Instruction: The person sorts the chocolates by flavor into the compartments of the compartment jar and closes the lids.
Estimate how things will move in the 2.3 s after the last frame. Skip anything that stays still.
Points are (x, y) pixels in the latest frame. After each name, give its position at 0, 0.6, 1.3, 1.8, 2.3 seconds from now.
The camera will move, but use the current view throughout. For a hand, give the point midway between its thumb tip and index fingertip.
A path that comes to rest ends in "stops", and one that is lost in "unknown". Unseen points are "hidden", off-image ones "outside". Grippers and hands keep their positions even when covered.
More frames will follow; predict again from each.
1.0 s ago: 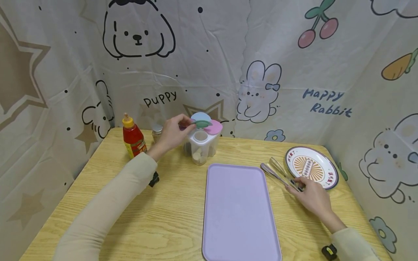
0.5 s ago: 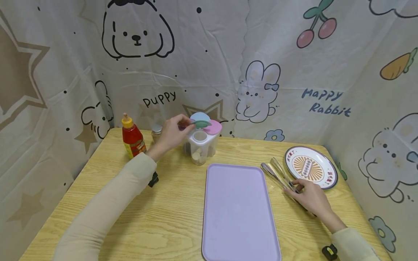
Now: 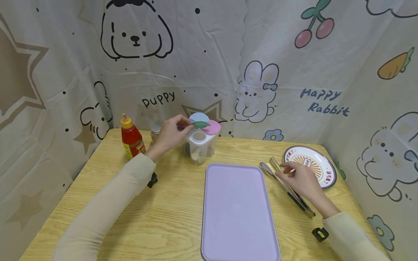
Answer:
green jar lid: (201, 125) (201, 126) (199, 128) (198, 133) (197, 136)
left hand: (192, 126) (192, 127) (192, 129) (194, 135) (195, 139)
right hand: (275, 169) (226, 139) (203, 128) (202, 138) (201, 142)

